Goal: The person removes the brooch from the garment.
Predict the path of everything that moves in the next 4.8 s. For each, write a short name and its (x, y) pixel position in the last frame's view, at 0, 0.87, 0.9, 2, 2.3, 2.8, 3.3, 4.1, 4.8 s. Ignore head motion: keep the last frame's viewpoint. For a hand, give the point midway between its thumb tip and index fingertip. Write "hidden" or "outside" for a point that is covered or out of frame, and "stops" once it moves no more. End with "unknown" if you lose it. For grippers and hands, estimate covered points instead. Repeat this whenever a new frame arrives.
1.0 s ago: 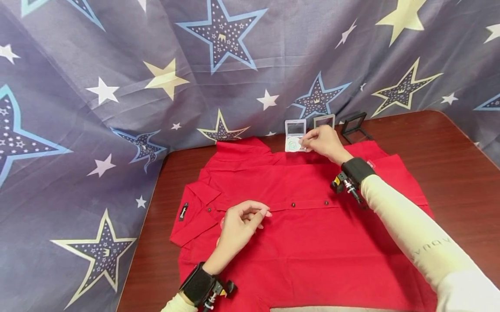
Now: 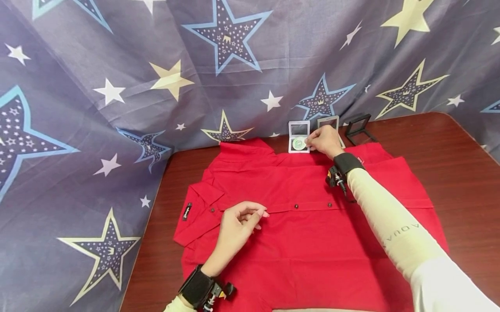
left hand: (255, 211) (240, 205) (239, 204) (219, 210) (217, 212) (219, 216) (219, 221) stops
right hand: (297, 142) (303, 141) (303, 141) (262, 183) (259, 195) (246, 212) (238, 220) (234, 221) (231, 221)

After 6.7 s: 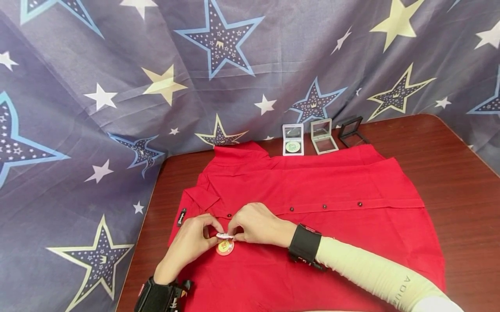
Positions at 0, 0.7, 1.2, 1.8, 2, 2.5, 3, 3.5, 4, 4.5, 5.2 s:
left hand: (211, 234) (214, 236) (214, 236) (213, 237) (213, 237) (216, 237) (210, 233) (211, 228) (209, 223) (209, 224) (210, 228)
right hand: (224, 236) (224, 236) (224, 236) (225, 237) (225, 237) (225, 235) (222, 230) (223, 223) stops

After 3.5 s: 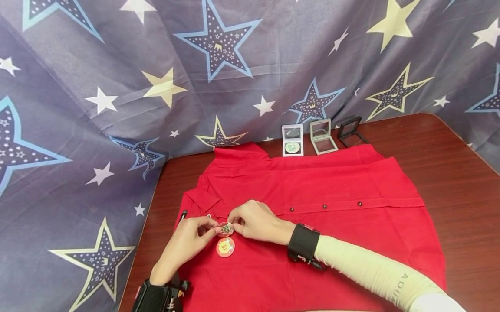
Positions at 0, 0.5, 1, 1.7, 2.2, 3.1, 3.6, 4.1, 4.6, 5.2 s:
round red Christmas tree badge: (226, 230) (224, 228) (223, 228) (225, 232) (226, 234) (236, 222) (243, 213) (247, 211) (253, 213) (254, 212)
left hand: (211, 229) (209, 224) (209, 225) (210, 229) (212, 231) (220, 222) (225, 216) (229, 215) (236, 217) (238, 219)
right hand: (223, 224) (223, 222) (222, 225) (225, 224) (226, 223) (236, 214) (239, 209) (242, 207) (247, 206) (248, 204)

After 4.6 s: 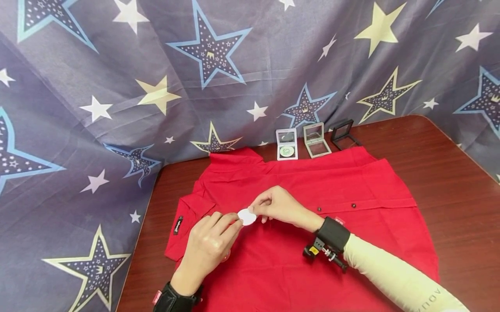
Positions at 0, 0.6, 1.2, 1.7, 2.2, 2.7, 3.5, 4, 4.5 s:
round red Christmas tree badge: (247, 217) (248, 215) (250, 214) (252, 218) (255, 216) stops

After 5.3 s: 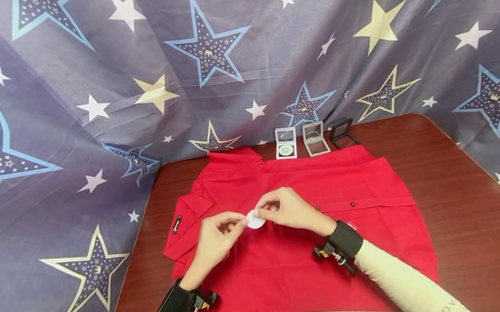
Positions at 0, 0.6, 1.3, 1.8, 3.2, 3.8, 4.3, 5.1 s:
round red Christmas tree badge: (255, 218) (258, 215) (263, 222) (266, 223) (261, 218) (259, 215) (263, 216) (297, 172)
left hand: (237, 221) (239, 218) (245, 223) (248, 226) (248, 226) (242, 216) (246, 214) (227, 217)
right hand: (246, 214) (255, 207) (256, 214) (257, 213) (254, 207) (259, 211) (264, 211) (296, 169)

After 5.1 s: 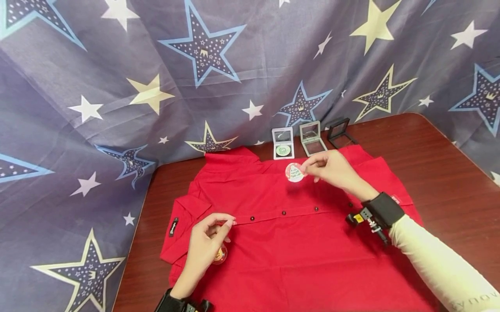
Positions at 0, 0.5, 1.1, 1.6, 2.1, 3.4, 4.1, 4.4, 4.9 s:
round red Christmas tree badge: (295, 172) (309, 150) (314, 146) stops
left hand: (224, 219) (218, 223) (215, 228) (217, 228) (217, 229) (219, 228) (219, 228) (216, 229) (206, 229)
right hand: (293, 170) (307, 148) (312, 143) (311, 144) (312, 144) (331, 147) (327, 147) (327, 142) (321, 140)

